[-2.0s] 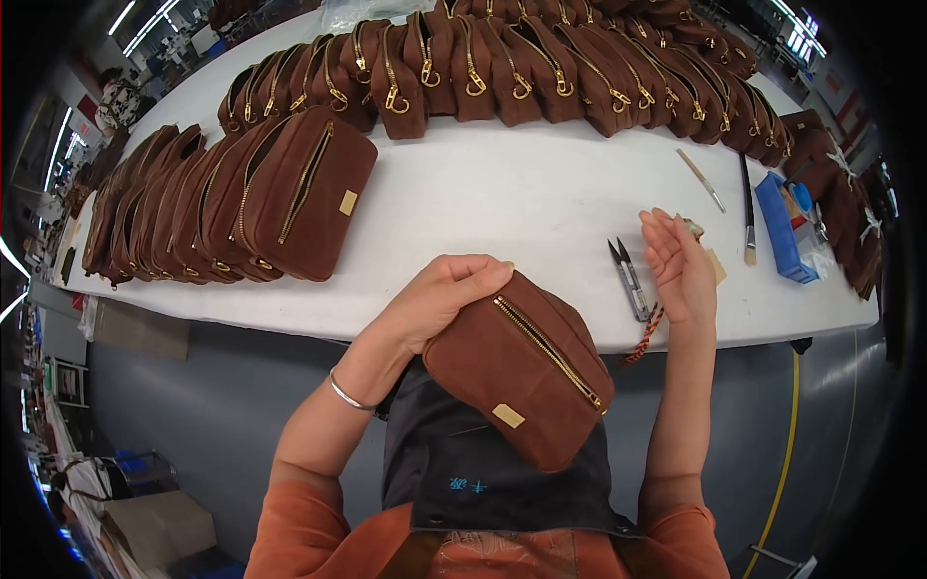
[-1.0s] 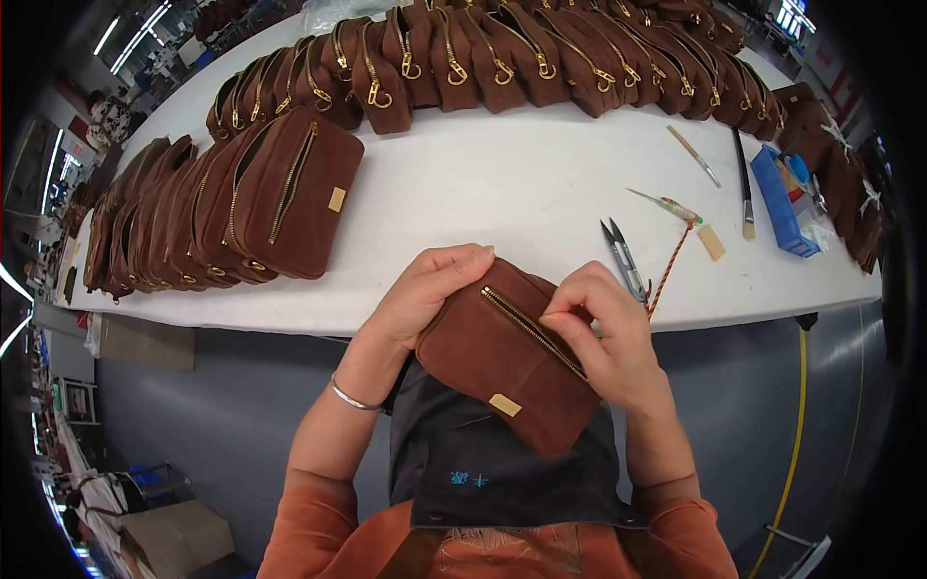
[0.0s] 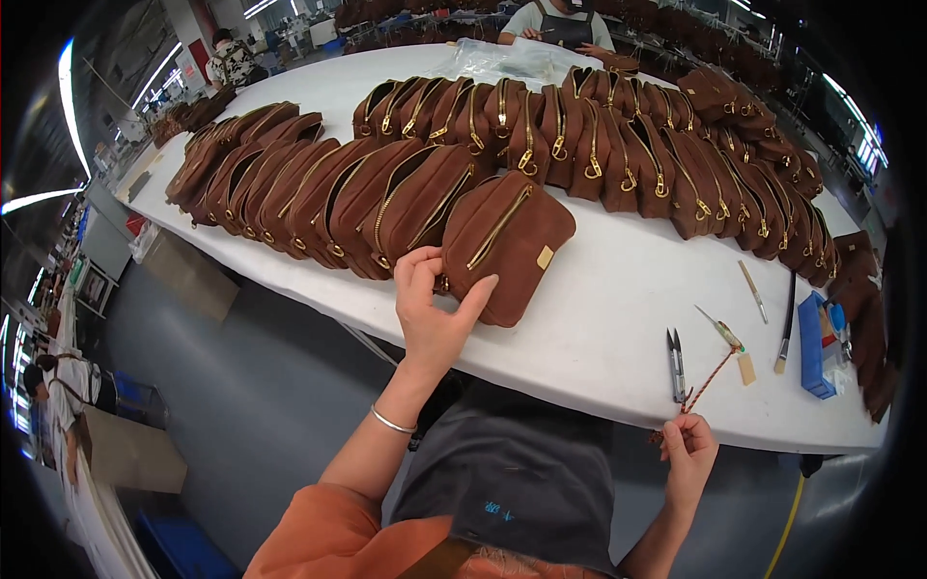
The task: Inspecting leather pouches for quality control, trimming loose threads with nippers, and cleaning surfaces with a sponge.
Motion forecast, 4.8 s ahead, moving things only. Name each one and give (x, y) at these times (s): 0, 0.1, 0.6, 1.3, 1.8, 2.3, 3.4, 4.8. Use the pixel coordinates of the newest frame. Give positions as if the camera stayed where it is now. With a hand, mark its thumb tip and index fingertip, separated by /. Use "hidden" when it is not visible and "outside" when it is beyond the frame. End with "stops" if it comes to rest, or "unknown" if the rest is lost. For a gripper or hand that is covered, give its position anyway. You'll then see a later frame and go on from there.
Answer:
brown leather pouch with gold zippers: (507, 246) (506, 244) (484, 242) (476, 236) stops
left hand: (483, 279)/(456, 266) (481, 281)/(455, 266) (454, 271)/(427, 277) (450, 266)/(389, 241) (322, 239)/(292, 238) (297, 239)/(289, 247) (288, 262)/(288, 265) (287, 254)/(297, 257)
right hand: (667, 420)/(669, 428) (665, 427)/(667, 435) (652, 459)/(654, 465) (605, 494)/(606, 490) (599, 487)/(601, 483) (591, 488)/(594, 483) (573, 448)/(572, 445) (570, 462)/(572, 456)

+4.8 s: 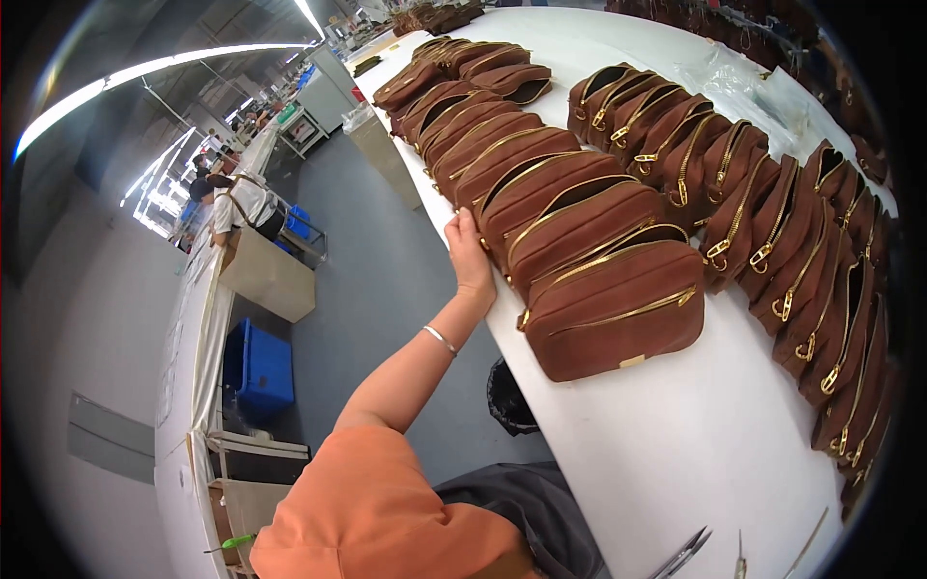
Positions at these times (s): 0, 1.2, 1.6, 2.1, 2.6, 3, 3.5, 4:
brown leather pouch with gold zippers: (600, 94) (600, 94) (600, 94) (600, 94) (600, 94) (600, 94) (592, 88) (584, 81)
left hand: (456, 212)/(470, 213) (618, 248)/(605, 201) (783, 327)/(798, 306) (789, 306)/(806, 268) (788, 310)/(808, 272) (790, 319)/(812, 277) (633, 83)/(628, 69) (563, 103)/(570, 96)
right hand: (583, 526)/(592, 521) (553, 572)/(561, 574) (564, 550)/(569, 553) (563, 558)/(562, 561) (583, 559)/(580, 557) outside (590, 565)/(601, 561) (608, 552)/(619, 548)

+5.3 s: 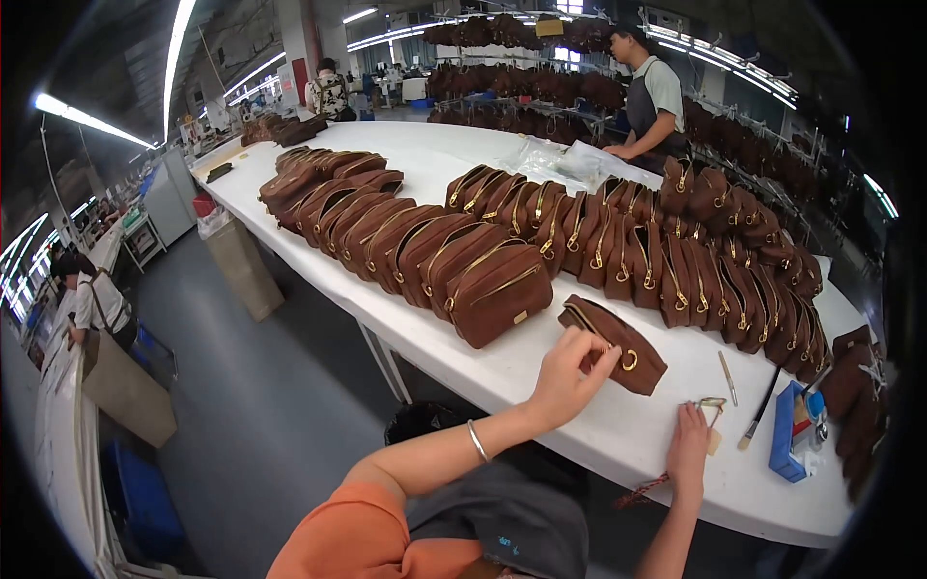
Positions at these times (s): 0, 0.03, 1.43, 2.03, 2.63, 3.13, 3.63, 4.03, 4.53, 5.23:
brown leather pouch with gold zippers: (616, 343) (615, 346) (630, 362) (628, 359) (615, 353) (609, 358) (599, 368) (589, 370) (591, 367) (590, 380)
awl with braided orange cord: (708, 402) (716, 405) (732, 414) stops
left hand: (613, 347)/(605, 349) (613, 360)/(603, 360) (641, 421)/(644, 380) (603, 387)/(609, 333) (588, 382)/(610, 332) (590, 370)/(597, 341) (573, 373)/(570, 352) (555, 367)/(554, 347) (542, 357)/(542, 342) (538, 363)/(526, 359)
right hand: (672, 429)/(674, 410) (680, 430)/(683, 410) (640, 404)/(686, 377) (647, 395)/(671, 341) (626, 410)/(651, 356) (617, 425)/(635, 376) (601, 421)/(639, 388) (593, 426)/(634, 390) (588, 433)/(636, 387) (622, 421)/(653, 387)

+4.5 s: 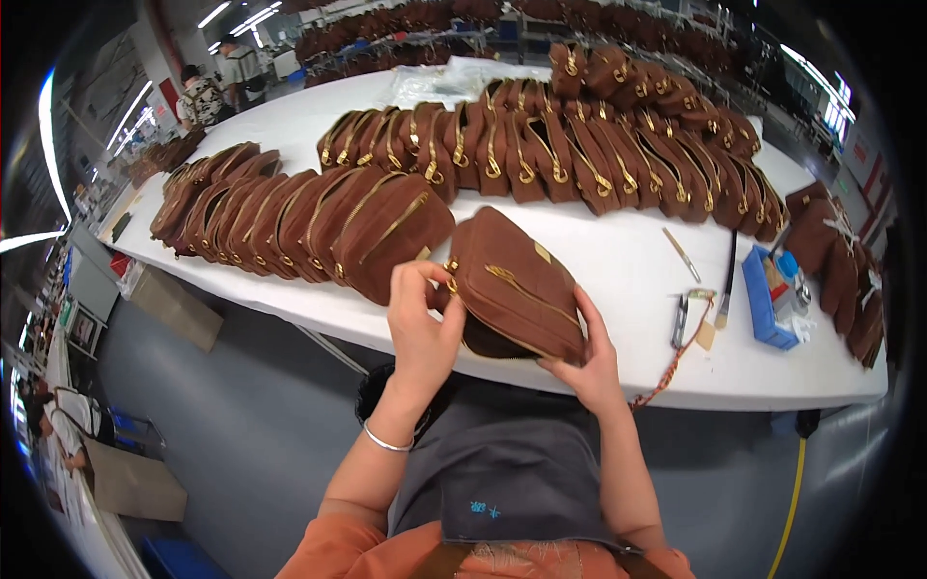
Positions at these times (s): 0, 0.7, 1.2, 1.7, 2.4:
brown leather pouch with gold zippers: (516, 288) (522, 301) (536, 301) (544, 286) (564, 201)
left hand: (453, 297)/(444, 281) (457, 301)/(442, 300) (475, 303)/(457, 301) (491, 320)/(464, 317) (509, 192)/(488, 175)
right hand: (540, 360)/(577, 294) (572, 336)/(597, 289) (580, 334)/(604, 300) (600, 295)/(607, 260) (601, 232)/(586, 178)

